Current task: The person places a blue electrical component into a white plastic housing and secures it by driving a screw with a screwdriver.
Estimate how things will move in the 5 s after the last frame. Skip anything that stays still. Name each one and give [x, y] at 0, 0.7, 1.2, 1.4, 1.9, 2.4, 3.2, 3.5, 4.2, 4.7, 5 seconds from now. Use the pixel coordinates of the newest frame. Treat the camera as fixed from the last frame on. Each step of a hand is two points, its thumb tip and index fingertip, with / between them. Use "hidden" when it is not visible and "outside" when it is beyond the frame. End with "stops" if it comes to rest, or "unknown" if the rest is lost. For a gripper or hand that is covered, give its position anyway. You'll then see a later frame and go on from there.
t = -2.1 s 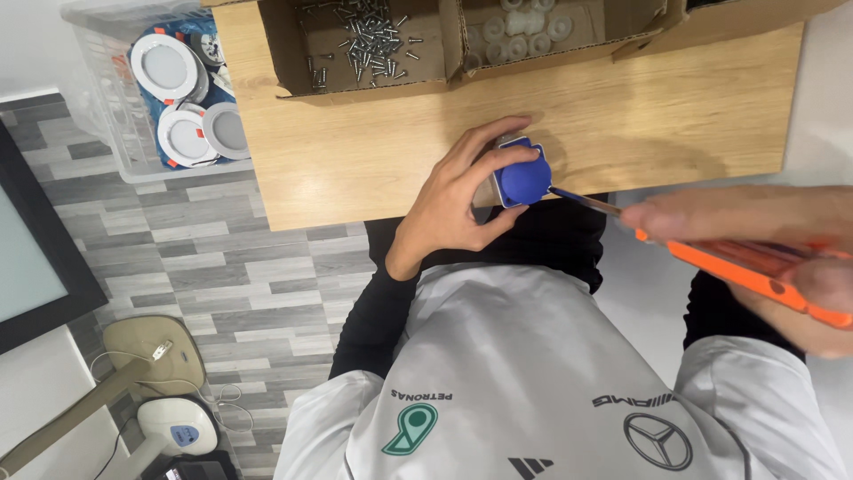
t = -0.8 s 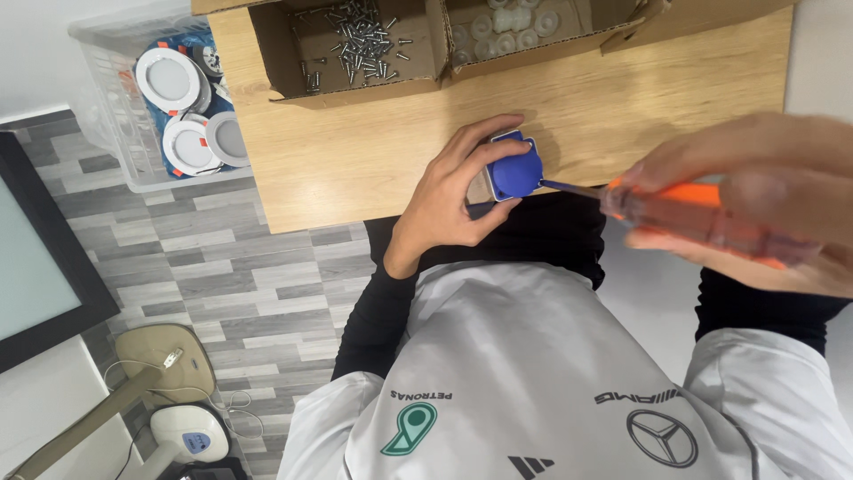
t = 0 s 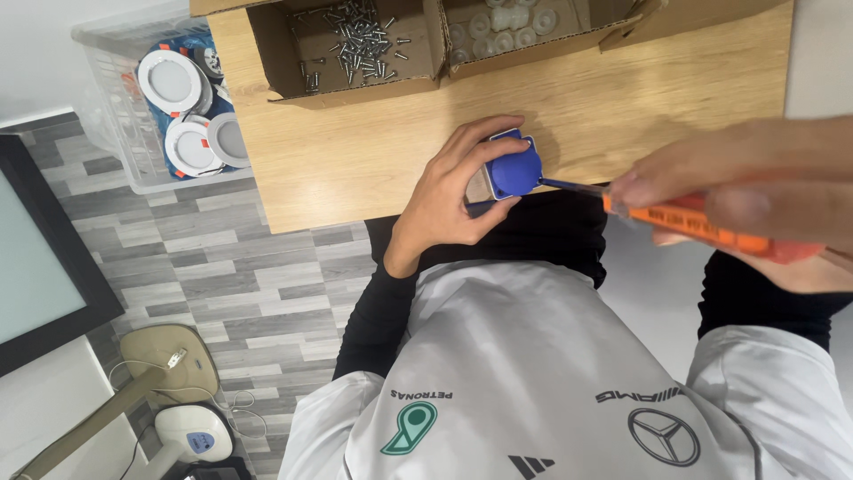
orange-handled screwdriver: [666, 216] [661, 217] [666, 202] [662, 215] [657, 225] [657, 208] [654, 221] [646, 224] [645, 222] [635, 220] [645, 207]
right hand: [652, 194]/[626, 200] [699, 225]/[597, 170] [600, 228]/[653, 140] [587, 240]/[684, 167] [689, 241]/[622, 212] [639, 184]/[762, 201] [617, 249]/[647, 209] [644, 196]/[765, 262] [665, 230]/[621, 208] [613, 230]/[640, 212] [654, 182]/[607, 182]

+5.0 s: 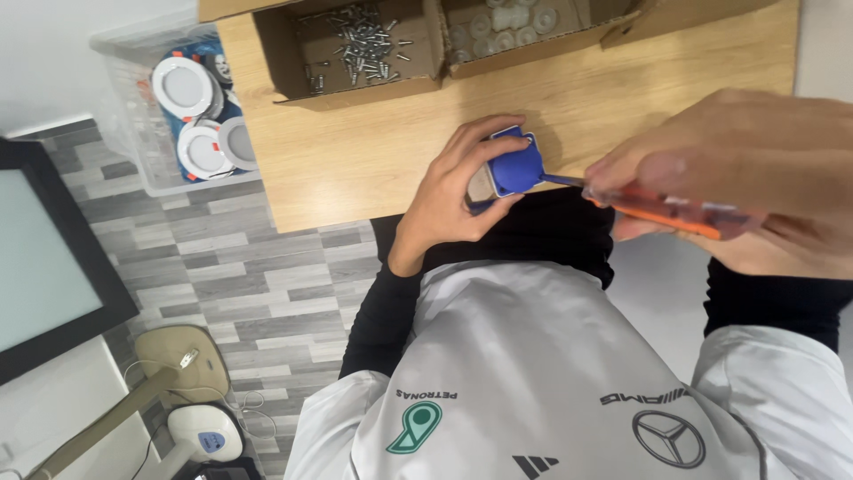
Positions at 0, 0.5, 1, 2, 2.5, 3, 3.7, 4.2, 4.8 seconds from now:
blue electrical socket in white housing: [510, 165] [508, 165] [512, 169] [505, 148] [498, 153] stops
orange-handled screwdriver: [646, 204] [641, 189] [684, 146] [475, 2] [603, 40] [668, 161] [670, 178] [675, 189] [715, 213]
small silver screw: [541, 177] [536, 188] [536, 199] hidden hidden hidden hidden hidden hidden
small silver screw: hidden hidden hidden hidden [382, 38] [441, 153] [451, 184] [464, 193] [528, 235]
left hand: [523, 188]/[525, 146] [522, 193]/[520, 142] [524, 199]/[522, 149] [524, 174]/[501, 122] [500, 190]/[464, 124] [447, 169]/[435, 138] [463, 184]/[457, 171] [467, 194]/[464, 185] [503, 238]/[493, 203]
right hand: [655, 179]/[609, 180] [611, 247]/[683, 114] [634, 165]/[750, 39] [468, 19]/outside [658, 53]/outside [782, 175]/[807, 131] [771, 186]/[795, 145] [779, 211]/[756, 170] [847, 208]/[786, 141]

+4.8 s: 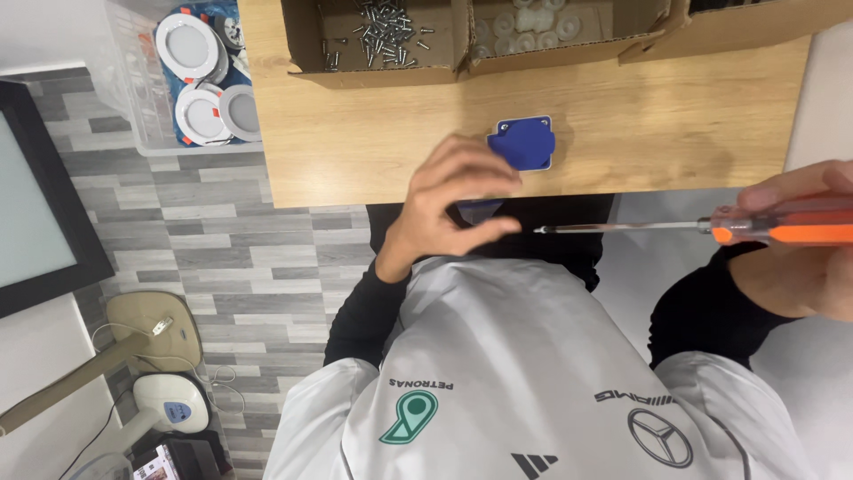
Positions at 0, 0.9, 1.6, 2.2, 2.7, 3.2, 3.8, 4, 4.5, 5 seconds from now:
orange-handled screwdriver: [726, 227] [722, 157] [718, 168] [717, 187] [710, 181] [714, 182] [706, 172] [708, 170] [708, 172] [681, 182]
small silver screw: [538, 231] [557, 161] [559, 162] [562, 160] [566, 159] [565, 157] [570, 159] stops
left hand: [522, 228]/[516, 191] [530, 182]/[549, 124] [530, 184]/[548, 119] [538, 182]/[552, 121] [537, 182]/[553, 122] [540, 180]/[553, 121] stops
right hand: outside/[804, 164] [773, 172]/[787, 59] [609, 173]/[748, 190] [687, 218]/[691, 152] [641, 204]/[824, 185] [725, 178]/[671, 149] [616, 230]/[761, 98] [710, 186]/[740, 127] [647, 212]/[741, 88] [614, 259]/[714, 139]

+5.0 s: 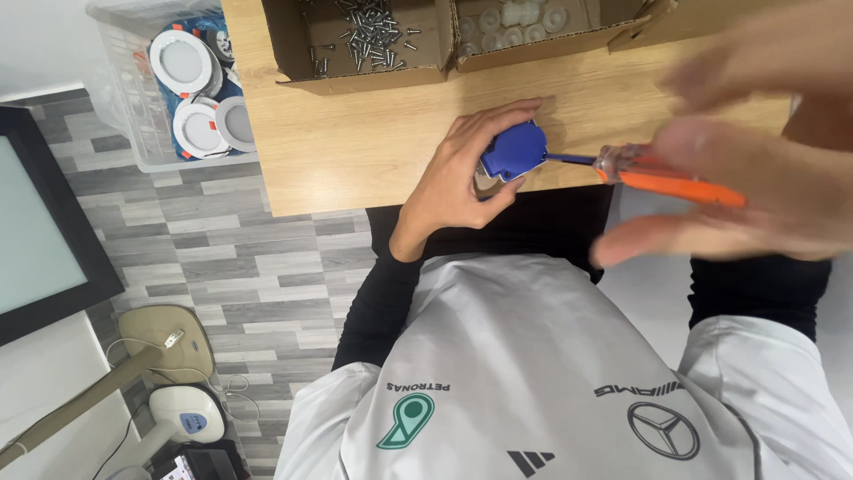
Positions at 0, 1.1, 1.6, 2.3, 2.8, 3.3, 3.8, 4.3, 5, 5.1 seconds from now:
orange-handled screwdriver: [650, 173] [646, 183] [659, 177] [639, 176] [656, 181] [634, 153] [661, 89] [487, 2] [532, 11] [575, 33]
small silver screw: hidden hidden hidden hidden hidden hidden hidden hidden [371, 14] [401, 34]
left hand: [527, 178]/[533, 118] [524, 179]/[534, 118] [526, 178]/[535, 119] [522, 178]/[534, 118] [524, 177]/[535, 116] [537, 187]/[526, 117] [532, 188]/[520, 118] [530, 182]/[517, 109] [516, 198]/[495, 108] [503, 201]/[473, 110]
right hand: [591, 253]/[677, 129] [588, 210]/[686, 149] [623, 210]/[684, 128] [632, 189]/[637, 116] [631, 179]/[648, 115] [631, 100]/[674, 210] [744, 112]/[756, 48] [515, 15]/outside [602, 10]/[589, 19] [676, 48]/[640, 50]

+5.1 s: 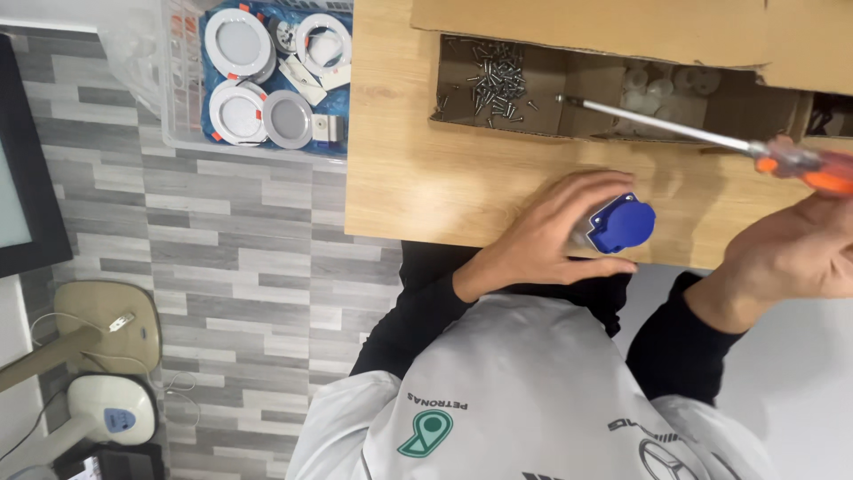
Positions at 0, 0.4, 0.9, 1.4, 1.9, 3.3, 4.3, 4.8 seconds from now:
orange-handled screwdriver: [746, 147] [755, 222] [764, 261] [752, 261] [748, 268] [849, 296] [846, 291] outside
small silver screw: [560, 99] [547, 184] [584, 229] [583, 233] [589, 242] [678, 267] [714, 280] [738, 291]
left hand: [633, 273]/[633, 187] [552, 218]/[547, 182] [575, 236]/[576, 219] [577, 237]/[586, 229] [586, 247]/[601, 242] [626, 263]/[669, 227] [650, 274]/[682, 217] [650, 271]/[682, 216]
right hand: outside/[806, 176] outside outside [851, 281]/outside [833, 287]/outside outside [798, 300]/[844, 253] [756, 333]/outside

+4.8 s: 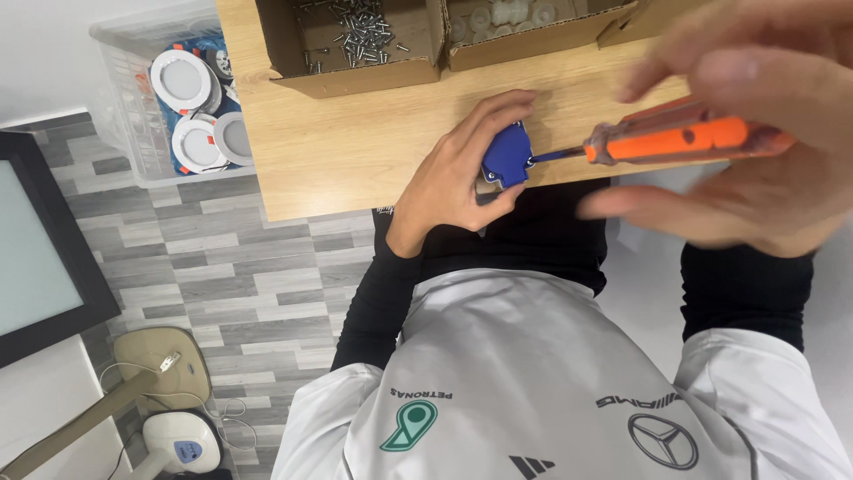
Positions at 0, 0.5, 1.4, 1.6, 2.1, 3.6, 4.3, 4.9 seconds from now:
orange-handled screwdriver: [653, 140] [652, 146] [645, 157] [646, 149] [653, 168] [640, 162] [634, 163] [631, 179]
right hand: [585, 207]/[707, 66] [611, 168]/[713, 53] [624, 185]/[661, 88] [586, 196]/[670, 138] [670, 173]/[683, 135] [569, 190]/[650, 78] [619, 191]/[635, 114] [645, 196]/[614, 147]

